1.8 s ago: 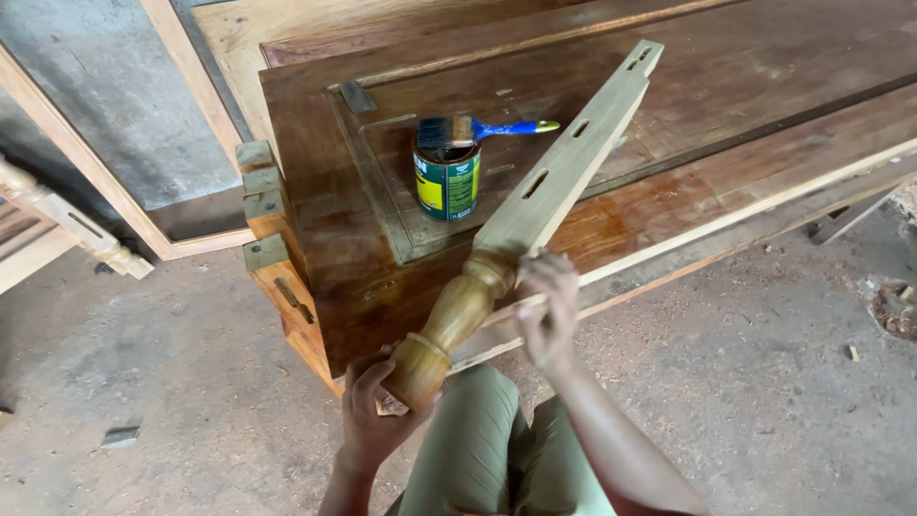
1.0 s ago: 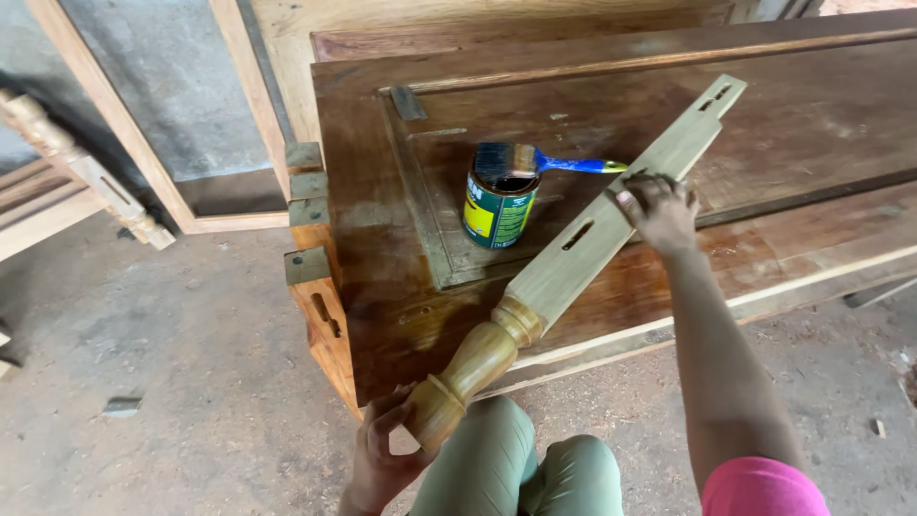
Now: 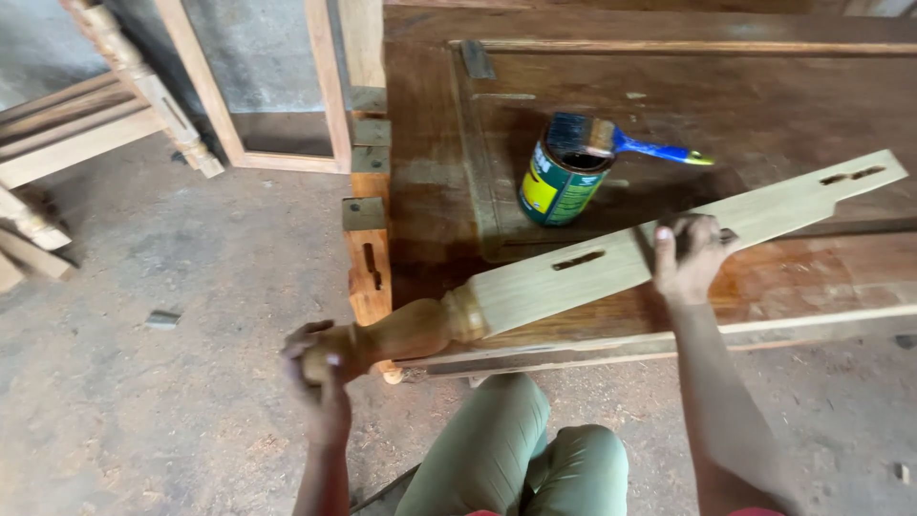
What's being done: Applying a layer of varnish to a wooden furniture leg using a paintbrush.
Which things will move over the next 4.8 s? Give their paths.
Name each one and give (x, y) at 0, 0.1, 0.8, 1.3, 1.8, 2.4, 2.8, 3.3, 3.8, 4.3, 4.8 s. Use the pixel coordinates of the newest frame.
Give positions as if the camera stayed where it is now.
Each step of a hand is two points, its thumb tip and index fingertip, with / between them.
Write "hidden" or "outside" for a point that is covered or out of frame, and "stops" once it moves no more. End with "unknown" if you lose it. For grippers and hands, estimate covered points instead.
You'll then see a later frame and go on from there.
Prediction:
turned wooden furniture leg: (602, 269) (592, 273) (582, 306) (587, 302) (570, 298) (575, 299) (590, 300) (588, 290) (578, 292) (572, 293) (571, 291)
blue-handled paintbrush: (626, 143) (626, 143) (626, 143) (626, 143) (626, 143) (626, 143) (626, 143) (637, 121) (618, 96) (594, 111) (582, 128)
left hand: (346, 356)/(324, 334) (308, 341)/(304, 329) (285, 323)/(284, 311) (283, 323)/(281, 310) (281, 321)/(288, 317) (285, 324)/(291, 319) (295, 322)/(298, 308) (298, 316)/(299, 302) (293, 321)/(299, 305) stops
right hand: (660, 226)/(677, 227) (651, 236)/(668, 239) (596, 265)/(631, 262) (490, 320)/(501, 251) (733, 253)/(728, 221) (873, 228)/outside (746, 168)/(723, 174) (679, 104)/(676, 115) (643, 63)/(655, 67) (607, 85)/(620, 91) (576, 133)/(598, 135)

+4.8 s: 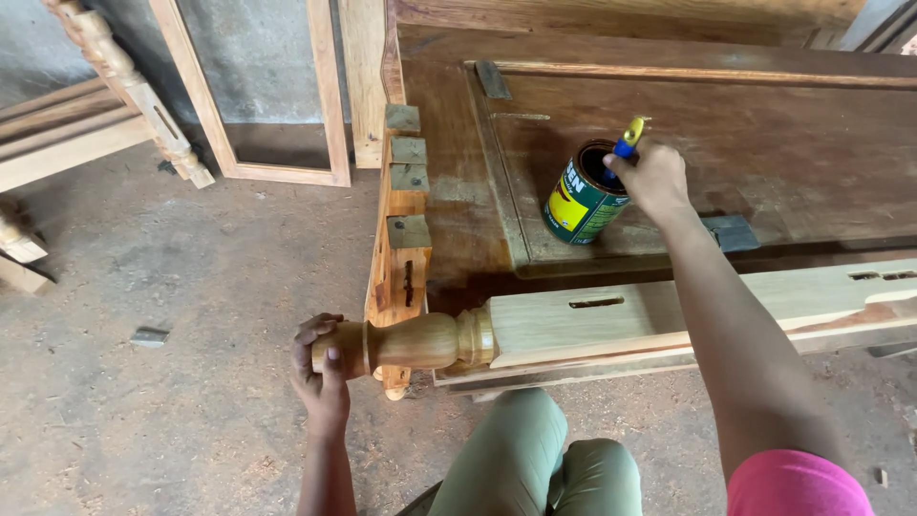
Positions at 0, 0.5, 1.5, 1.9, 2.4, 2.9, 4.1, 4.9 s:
turned wooden furniture leg: (620, 317) (614, 317) (611, 322) (614, 322) (619, 320) (621, 319) (613, 320) (606, 335)
blue-handled paintbrush: (619, 155) (639, 123) (625, 130) (648, 142) (659, 154) (666, 152) (704, 137) (613, 302)
left hand: (330, 345)/(333, 328) (326, 345)/(325, 327) (324, 346)/(325, 329) (323, 345)/(325, 327) (326, 345)/(327, 327) (327, 345)/(327, 325) (322, 344)/(321, 326) (360, 323)/(349, 318)
right hand: (611, 159)/(630, 161) (645, 102)/(665, 100) (626, 118)/(642, 106) (664, 134)/(676, 122) (689, 146)/(699, 146) (700, 146)/(709, 150) (728, 119)/(736, 119) (655, 279)/(668, 273)

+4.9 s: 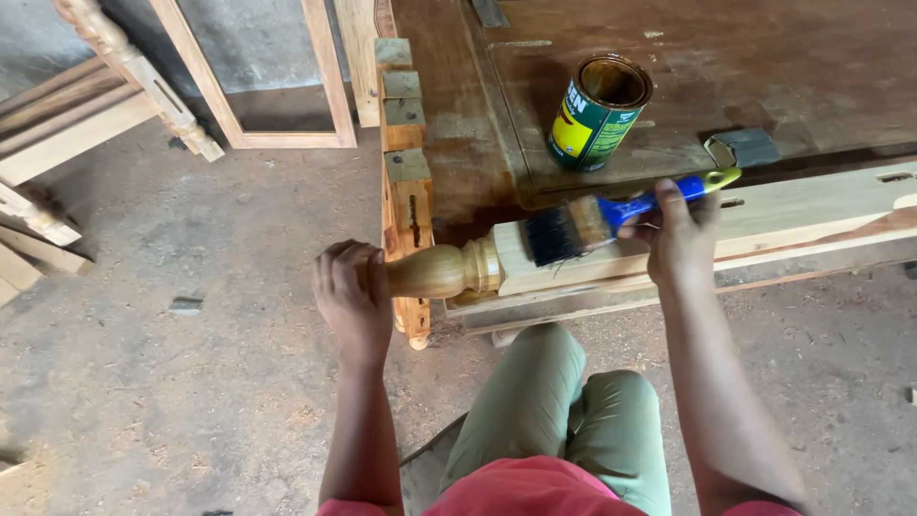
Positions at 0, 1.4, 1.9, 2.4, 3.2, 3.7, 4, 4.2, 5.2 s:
turned wooden furniture leg: (619, 241) (606, 236) (594, 237) (604, 235) (626, 232) (586, 241) (614, 240) (622, 244) (624, 239)
blue-handled paintbrush: (625, 212) (596, 202) (578, 206) (595, 211) (507, 217) (581, 181) (625, 203) (636, 204) (750, 203)
left hand: (374, 251)/(364, 247) (390, 239)/(381, 257) (391, 239)/(380, 256) (390, 239)/(380, 257) (389, 239)/(380, 256) (390, 241)/(380, 258) (396, 243)/(382, 260) (409, 247)/(391, 265) (406, 247)/(395, 264)
right hand: (667, 184)/(680, 179) (621, 181)/(653, 163) (603, 181)/(637, 164) (623, 187)/(655, 169) (524, 210)/(520, 185) (589, 152)/(613, 128) (651, 177)/(676, 156) (666, 180)/(686, 168) (779, 183)/(845, 170)

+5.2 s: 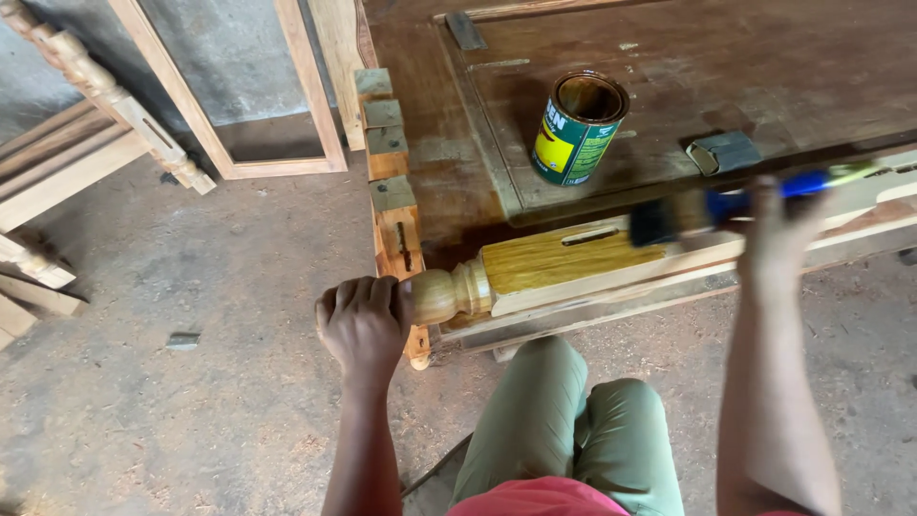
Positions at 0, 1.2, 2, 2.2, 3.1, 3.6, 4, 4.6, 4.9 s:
blue-handled paintbrush: (738, 204) (794, 174) (658, 207) (656, 219) (800, 263) (761, 252) outside (727, 213) (769, 177)
right hand: (763, 183)/(828, 164) (823, 159)/(883, 133) (684, 186)/(747, 175) (668, 209)/(701, 205) (844, 256)/(897, 260) (789, 245)/(825, 238) outside (732, 211)/(734, 199) (783, 154)/(798, 151)

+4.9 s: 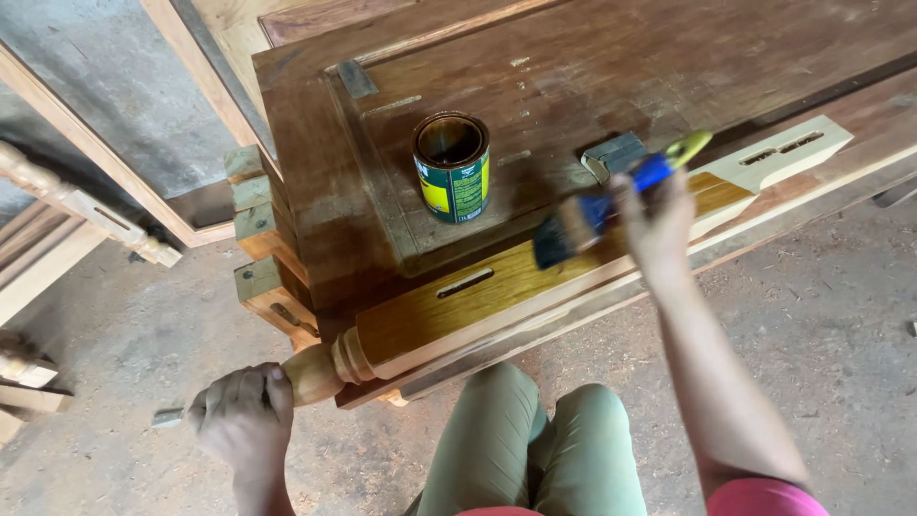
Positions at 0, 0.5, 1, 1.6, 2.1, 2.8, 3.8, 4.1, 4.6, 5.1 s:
blue-handled paintbrush: (612, 204) (607, 199) (642, 210) (836, 124) (729, 163) (860, 86) (770, 119) (649, 194) (780, 139) (637, 211)
right hand: (619, 179)/(632, 174) (625, 168)/(647, 161) (658, 188)/(683, 178) (843, 117)/(864, 102) (732, 156)/(744, 150) (863, 81)/(866, 88) (752, 115)/(776, 107) (653, 181)/(658, 183) (792, 118)/(809, 107) (637, 190)/(633, 190)

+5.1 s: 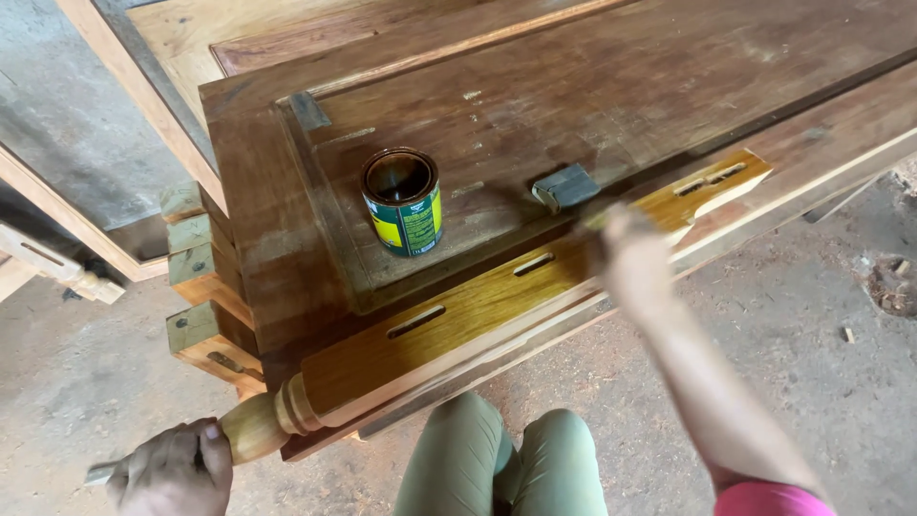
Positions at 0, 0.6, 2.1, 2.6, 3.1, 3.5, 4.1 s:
turned wooden furniture leg: (449, 324) (448, 324) (446, 317) (445, 322) (441, 327) (440, 332) (431, 337)
blue-handled paintbrush: (596, 241) (683, 193) (695, 228) (714, 229) (694, 247) (839, 175) (843, 134)
left hand: (206, 428)/(200, 435) (203, 424)/(198, 435) (205, 423)/(198, 431) (205, 424)/(196, 435) (198, 430)/(198, 434) (196, 433)/(198, 431) (185, 438)/(186, 434)
right hand: (596, 220)/(591, 221) (690, 175)/(710, 175) (722, 206)/(742, 207) (717, 225)/(714, 235) (707, 234)/(727, 229) (859, 164)/(898, 147) (886, 122)/outside

